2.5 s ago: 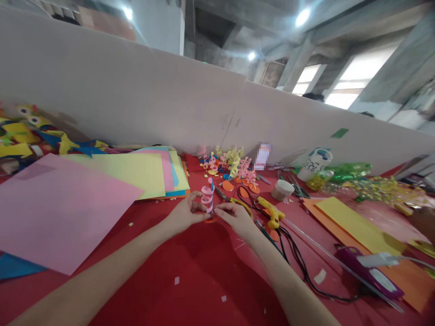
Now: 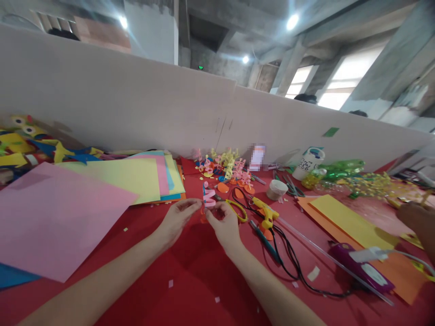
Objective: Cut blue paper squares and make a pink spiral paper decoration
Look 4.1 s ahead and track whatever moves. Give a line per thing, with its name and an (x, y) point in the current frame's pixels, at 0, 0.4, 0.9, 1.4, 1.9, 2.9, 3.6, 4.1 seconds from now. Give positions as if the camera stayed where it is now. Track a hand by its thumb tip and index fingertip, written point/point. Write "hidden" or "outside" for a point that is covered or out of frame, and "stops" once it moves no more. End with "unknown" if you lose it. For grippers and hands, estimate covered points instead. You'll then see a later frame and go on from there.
pink spiral paper decoration: (208, 199) (206, 200) (207, 199) (203, 199) (197, 199) (196, 201) (203, 201) (211, 169)
left hand: (203, 205)/(200, 202) (201, 205)/(198, 202) (205, 213)/(203, 207) (203, 210)/(201, 207) (199, 206)/(198, 204) (198, 208)/(197, 206) (194, 209)/(196, 206) (192, 206)/(194, 203)
right hand: (207, 210)/(210, 211) (206, 212)/(208, 215) (206, 210)/(209, 214) (205, 212)/(203, 211) (214, 207)/(210, 207) (205, 215)/(204, 216) (204, 215)/(205, 217) (212, 172)/(215, 171)

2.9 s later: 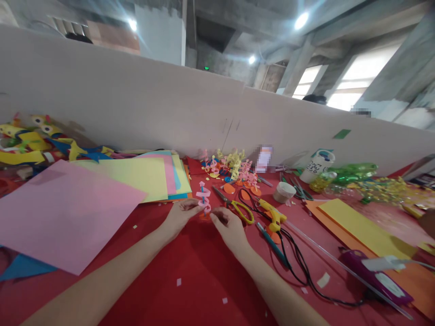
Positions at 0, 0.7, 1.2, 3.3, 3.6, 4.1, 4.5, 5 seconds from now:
pink spiral paper decoration: (204, 200) (211, 201) (218, 170) stops
orange paper disc: (245, 195) (245, 195) (245, 195) (245, 195) (242, 193) (238, 181) (193, 233) (198, 231)
large pink paper sheet: (69, 211) (69, 211) (69, 211) (69, 211) (69, 211) (69, 211) (69, 211) (56, 214)
left hand: (205, 207)/(204, 206) (201, 209)/(203, 205) (199, 205)/(200, 202) (197, 207)/(204, 189) (194, 205)/(198, 190) (194, 206)/(195, 192) (185, 199)/(191, 196) (121, 221)/(115, 200)
right hand: (212, 215)/(210, 215) (210, 215)/(211, 216) (218, 172)/(221, 171) (226, 198)/(194, 194) (241, 197)/(238, 201) (242, 185)/(240, 184) (197, 237)/(193, 242) (202, 232)/(197, 233)

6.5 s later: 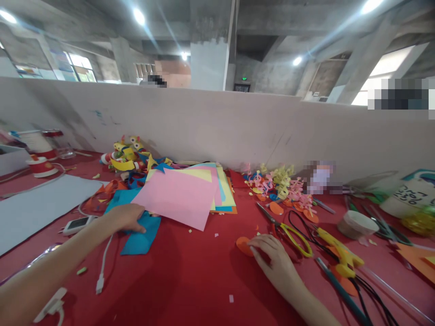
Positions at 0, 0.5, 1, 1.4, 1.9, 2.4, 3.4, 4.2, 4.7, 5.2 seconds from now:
blue paper square: (141, 235) (139, 235) (200, 232) (245, 230) (239, 223) (237, 223) (241, 231) stops
right hand: (253, 248)/(247, 247) (252, 248)/(247, 247) (250, 250)/(246, 249) (253, 239)/(250, 249) (262, 233)/(253, 226) (269, 238)/(265, 239) (255, 239)/(251, 243) (253, 241)/(254, 246) (259, 236)/(255, 244) (257, 242)/(254, 245)

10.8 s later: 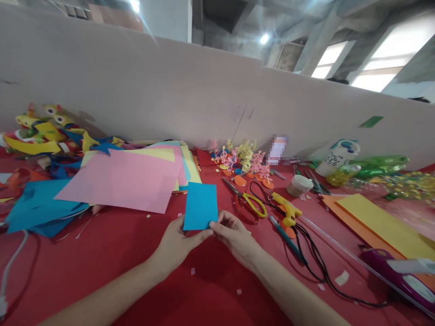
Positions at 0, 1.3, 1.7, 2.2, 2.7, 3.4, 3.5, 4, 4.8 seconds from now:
left hand: (212, 230)/(210, 222) (207, 226)/(210, 225) (207, 226)/(211, 225) (208, 227)/(211, 223) (207, 228)/(208, 229) (207, 228)/(206, 234) (207, 227)/(206, 232) (210, 228)/(208, 233) (203, 220)/(200, 226)
right hand: (213, 224)/(221, 229) (210, 227)/(214, 228) (210, 226)/(215, 229) (211, 225)/(216, 229) (209, 226)/(215, 232) (210, 223)/(215, 232) (209, 224)/(216, 231) (210, 224)/(219, 230) (229, 203)/(229, 214)

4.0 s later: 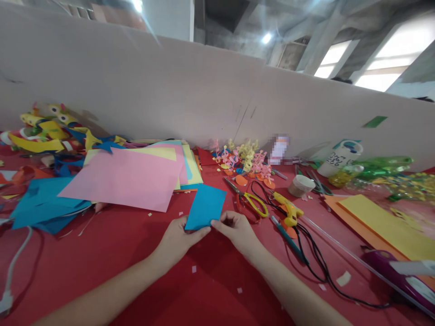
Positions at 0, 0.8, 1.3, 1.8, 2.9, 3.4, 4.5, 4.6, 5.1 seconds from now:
left hand: (210, 227)/(209, 231) (204, 219)/(201, 224) (205, 221)/(200, 227) (205, 221)/(201, 226) (209, 227)/(205, 234) (209, 227)/(208, 228) (208, 227)/(202, 237) (209, 227)/(198, 238) (209, 227)/(207, 231)
right hand: (211, 222)/(220, 229) (230, 202)/(230, 213) (243, 199)/(240, 195) (228, 207)/(224, 208) (212, 225)/(214, 230) stops

